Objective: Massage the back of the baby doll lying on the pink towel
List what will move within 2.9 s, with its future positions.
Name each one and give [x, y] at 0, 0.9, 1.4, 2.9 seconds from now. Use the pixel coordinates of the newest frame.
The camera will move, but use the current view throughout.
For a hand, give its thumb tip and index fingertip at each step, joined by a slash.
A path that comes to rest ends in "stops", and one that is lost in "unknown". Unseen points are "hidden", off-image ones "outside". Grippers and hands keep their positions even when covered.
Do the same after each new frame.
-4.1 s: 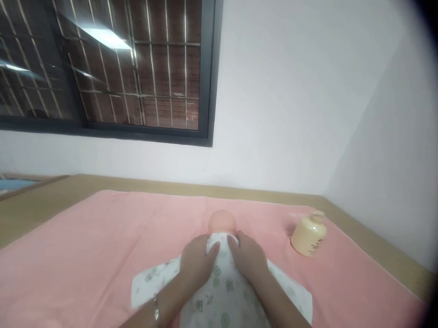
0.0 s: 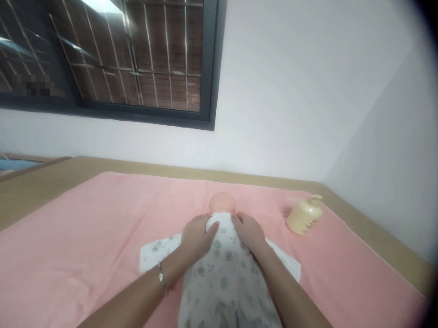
left hand: [216, 220]/[213, 222] [252, 294]/[249, 291] [258, 302]/[257, 303] [259, 304]/[257, 303]
right hand: [235, 214]/[237, 227] [218, 232]/[208, 232] [220, 231]/[209, 221] [220, 229]/[210, 219]

